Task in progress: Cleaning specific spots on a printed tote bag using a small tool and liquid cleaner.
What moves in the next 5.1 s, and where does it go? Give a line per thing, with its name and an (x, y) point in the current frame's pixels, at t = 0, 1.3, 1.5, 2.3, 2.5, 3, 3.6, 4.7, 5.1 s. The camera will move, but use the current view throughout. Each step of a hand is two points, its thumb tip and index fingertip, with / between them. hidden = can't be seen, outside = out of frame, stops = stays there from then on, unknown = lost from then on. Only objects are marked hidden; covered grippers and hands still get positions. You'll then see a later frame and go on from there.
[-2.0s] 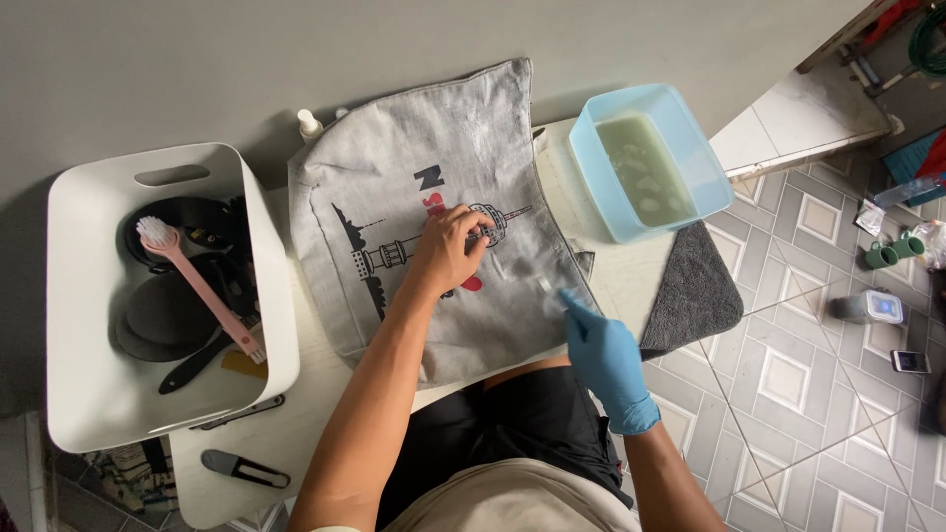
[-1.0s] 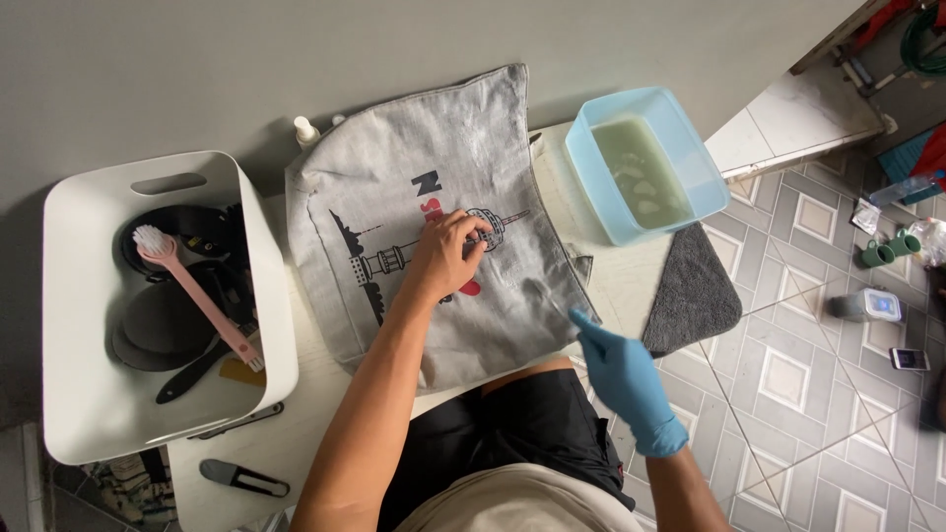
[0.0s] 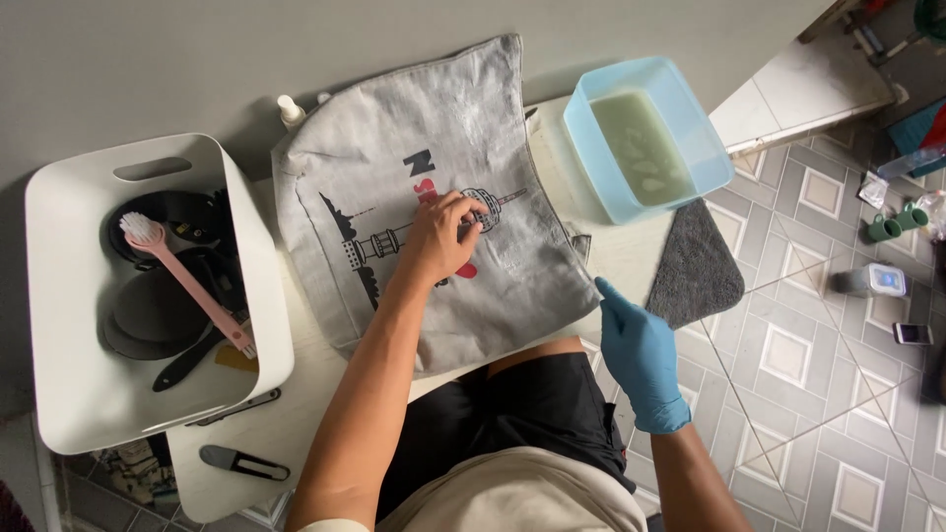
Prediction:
small white toothbrush: (590, 275) (559, 281) (524, 293) (537, 322) (537, 314) (619, 270) (665, 154) (549, 335) (574, 305)
right hand: (608, 310)/(601, 278) (576, 315)/(571, 282) (549, 324)/(537, 295) (558, 348)/(544, 318) (561, 350)/(548, 319) (631, 309)/(626, 277) (686, 174)/(679, 165) (569, 365)/(556, 338) (596, 340)/(584, 307)

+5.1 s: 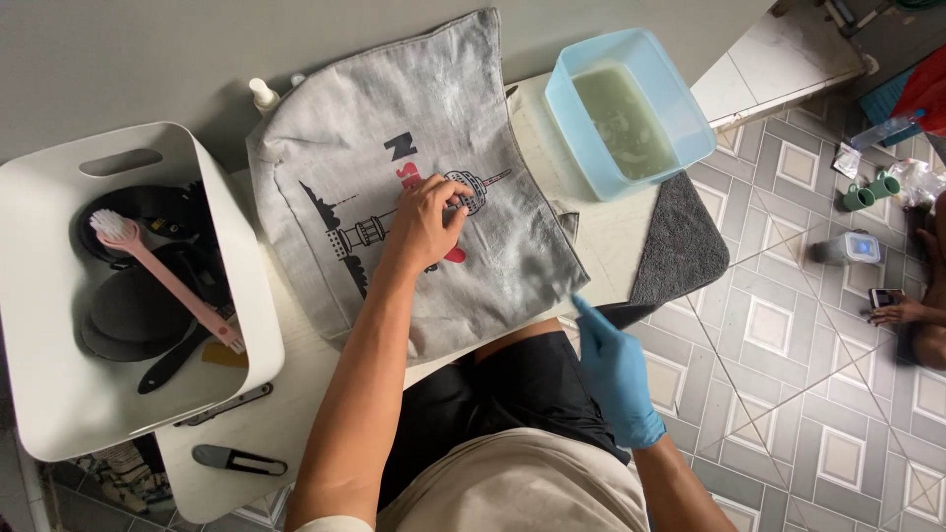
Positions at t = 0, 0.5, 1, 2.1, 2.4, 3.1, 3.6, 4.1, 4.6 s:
small white toothbrush: (563, 293) (532, 291) (513, 303) (544, 337) (549, 341) (582, 278) (564, 269) (552, 338) (574, 338)
right hand: (586, 327)/(573, 294) (551, 322)/(540, 295) (539, 324)/(526, 298) (570, 376)/(553, 339) (574, 379)/(560, 344) (598, 321)/(594, 287) (578, 305)/(574, 274) (571, 375)/(559, 338) (585, 371)/(576, 335)

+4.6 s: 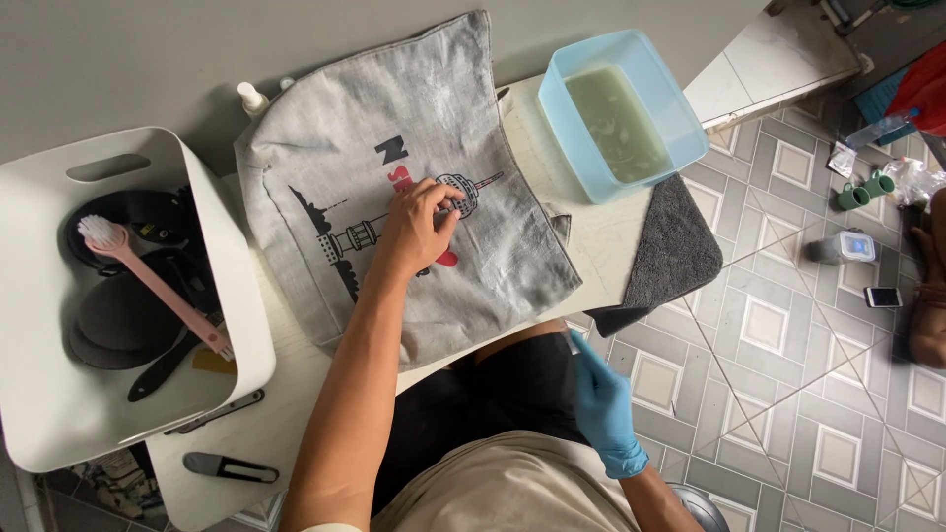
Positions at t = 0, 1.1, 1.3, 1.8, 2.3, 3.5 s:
small white toothbrush: (569, 337) (560, 282) (564, 271) (527, 288) (553, 340) (576, 327)
right hand: (581, 369)/(571, 334) (572, 324)/(565, 289) (578, 311)/(576, 276) (553, 316)/(541, 290) (574, 377)/(558, 337) (589, 361)/(584, 327)

